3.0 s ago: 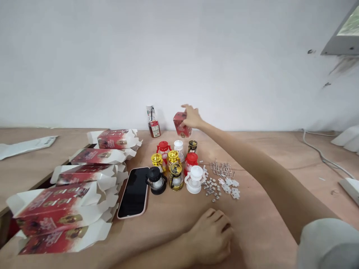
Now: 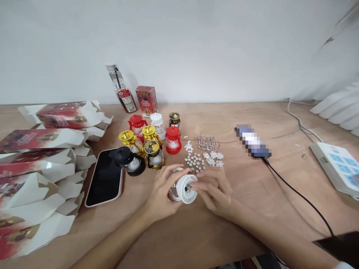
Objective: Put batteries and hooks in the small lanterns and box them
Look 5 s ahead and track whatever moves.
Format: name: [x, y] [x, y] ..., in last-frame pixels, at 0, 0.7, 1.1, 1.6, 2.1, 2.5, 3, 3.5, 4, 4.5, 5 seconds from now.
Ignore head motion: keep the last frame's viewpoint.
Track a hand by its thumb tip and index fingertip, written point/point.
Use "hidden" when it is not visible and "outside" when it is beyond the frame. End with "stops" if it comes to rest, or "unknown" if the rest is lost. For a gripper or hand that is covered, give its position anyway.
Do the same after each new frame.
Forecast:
small white lantern: [182, 189] [177, 190] [180, 192] [181, 193] [177, 189] [179, 190] [182, 192] [180, 188] [177, 184] stops
silver button battery: [190, 188] [179, 190] [183, 192] hidden hidden hidden hidden hidden hidden hidden hidden
silver button battery: hidden hidden [195, 187] [186, 191] [180, 188] [182, 190] hidden hidden hidden hidden hidden
silver button battery: hidden hidden hidden hidden hidden hidden [189, 191] [183, 185] [178, 180] [174, 176] [176, 179]
left hand: [185, 190]/[190, 171] [180, 189]/[185, 172] [183, 190]/[188, 174] [183, 191]/[188, 175] [180, 188]/[185, 172] [180, 189]/[187, 173] [183, 190]/[189, 175] [182, 189]/[186, 170] [179, 185]/[182, 168] [179, 185]/[169, 165] [180, 186]/[176, 170]
right hand: [199, 185]/[192, 187] [192, 172]/[190, 172] [198, 186]/[198, 187] [195, 189]/[190, 188] [189, 175]/[188, 174] [192, 173]/[192, 176] [195, 189]/[192, 192] [187, 197]/[183, 185] [208, 165]/[206, 155] [207, 159]/[202, 152] [208, 165]/[204, 166]

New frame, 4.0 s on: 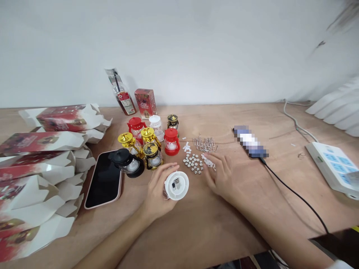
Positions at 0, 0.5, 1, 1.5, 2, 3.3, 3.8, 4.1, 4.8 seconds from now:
small white lantern: [176, 185] [172, 183] [173, 185] [178, 189] [181, 192] [189, 161] [182, 183] [180, 181] [179, 180]
white plastic battery cover: hidden hidden [203, 167] [184, 192] [184, 193] hidden hidden [187, 178] [187, 177]
left hand: [177, 186]/[180, 169] [178, 186]/[167, 166] [178, 187]/[174, 171] [184, 193]/[180, 176] [185, 194]/[183, 177] [180, 184]/[172, 168] [183, 189]/[181, 170] [176, 186]/[177, 169] [177, 186]/[176, 169]
right hand: [206, 166]/[203, 156] [205, 160]/[200, 153] [206, 166]/[202, 167] [191, 202]/[187, 199] [193, 201]/[187, 199] [200, 171]/[206, 161] [195, 197]/[196, 185] [192, 148]/[191, 149] [185, 148]/[184, 148]

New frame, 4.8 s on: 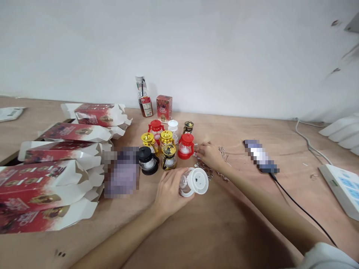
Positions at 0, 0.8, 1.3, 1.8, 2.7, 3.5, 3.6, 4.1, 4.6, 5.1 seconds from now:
small white lantern: [192, 182] [192, 181] [193, 183] [193, 184] [195, 187] [195, 188] [195, 188] [198, 194] [195, 189] [191, 188]
white plastic battery cover: [200, 180] [199, 179] [200, 181] [200, 182] hidden hidden hidden hidden [200, 190] [192, 188]
small white plastic tab: hidden [194, 154] [205, 176] [210, 175] [205, 181] [205, 183] [205, 183] hidden hidden hidden
left hand: [189, 188]/[191, 171] [188, 187]/[189, 171] [189, 187]/[191, 171] [190, 187]/[191, 172] [193, 190]/[194, 174] [193, 192]/[194, 175] [193, 192]/[194, 175] [194, 194]/[197, 179] [195, 193]/[194, 173] [197, 194]/[193, 176]
right hand: [196, 153]/[195, 153] [192, 154]/[194, 155] [206, 179]/[208, 179] [211, 177]/[219, 181] [210, 179]/[207, 183] [208, 184]/[208, 184] [208, 184]/[208, 184] [207, 195]/[203, 180] [216, 160]/[215, 158] [222, 157]/[221, 160]

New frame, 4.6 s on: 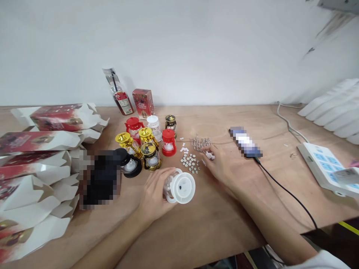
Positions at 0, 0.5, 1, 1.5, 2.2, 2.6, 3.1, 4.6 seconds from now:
small white lantern: [179, 187] [174, 187] [163, 186] [165, 183] [169, 177] stops
white plastic battery cover: [185, 187] [175, 186] [157, 188] hidden hidden hidden hidden hidden
thin metal wire hook: hidden hidden [199, 151] [192, 167] [181, 192] [199, 161] [188, 166] [189, 170]
left hand: [180, 190]/[176, 171] [181, 191]/[175, 175] [174, 191]/[159, 170] [176, 185]/[162, 177] [170, 181]/[156, 170] [164, 173]/[155, 169] [164, 171]/[158, 167] [165, 169]/[162, 166]
right hand: [201, 153]/[201, 151] [208, 149]/[207, 152] [200, 154]/[197, 152] [177, 198]/[176, 175] [183, 194]/[181, 183] [201, 168]/[205, 148] [190, 177]/[193, 154] [189, 180]/[192, 153]

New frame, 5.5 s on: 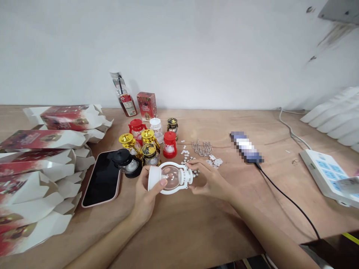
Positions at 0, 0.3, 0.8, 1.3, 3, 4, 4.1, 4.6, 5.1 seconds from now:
small white lantern: [171, 178] [172, 177] [178, 180] [183, 184] [203, 162] stops
red lantern carton with white flaps: [42, 140] [42, 140] [42, 140] [42, 140] [151, 195] [147, 206] [146, 207] [151, 205] [148, 203]
thin metal wire hook: [191, 176] [194, 175] [190, 169] [192, 184] hidden hidden hidden hidden hidden
left hand: [167, 177]/[158, 172] [166, 173]/[168, 168] [180, 189]/[171, 180] [184, 199]/[178, 186] unknown
right hand: [191, 184]/[187, 170] [193, 185]/[189, 167] [197, 179]/[184, 173] [188, 213]/[174, 215] [180, 207]/[171, 191] [186, 188]/[187, 192] [187, 186]/[185, 193] [187, 185]/[183, 184] [189, 186]/[184, 176]

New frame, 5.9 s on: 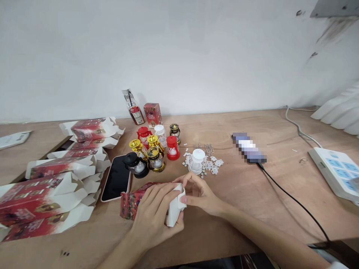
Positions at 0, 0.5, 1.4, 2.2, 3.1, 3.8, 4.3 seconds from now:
small white lantern: [197, 161] [197, 161] [197, 161] [205, 169] [175, 162] [175, 174] hidden
red lantern carton with white flaps: [153, 203] [153, 204] [163, 179] [174, 168] [171, 173] [175, 176] [176, 177]
left hand: [176, 205]/[182, 193] [177, 207]/[182, 197] [165, 192]/[155, 168] [175, 181]/[170, 159] [175, 182]/[165, 164] [172, 190]/[175, 169] [176, 189]/[177, 165]
right hand: [184, 203]/[186, 189] [182, 208]/[184, 189] [182, 208]/[179, 202] [213, 171]/[231, 137] [175, 171]/[175, 160] [182, 158]/[179, 142] [178, 175]/[172, 154]

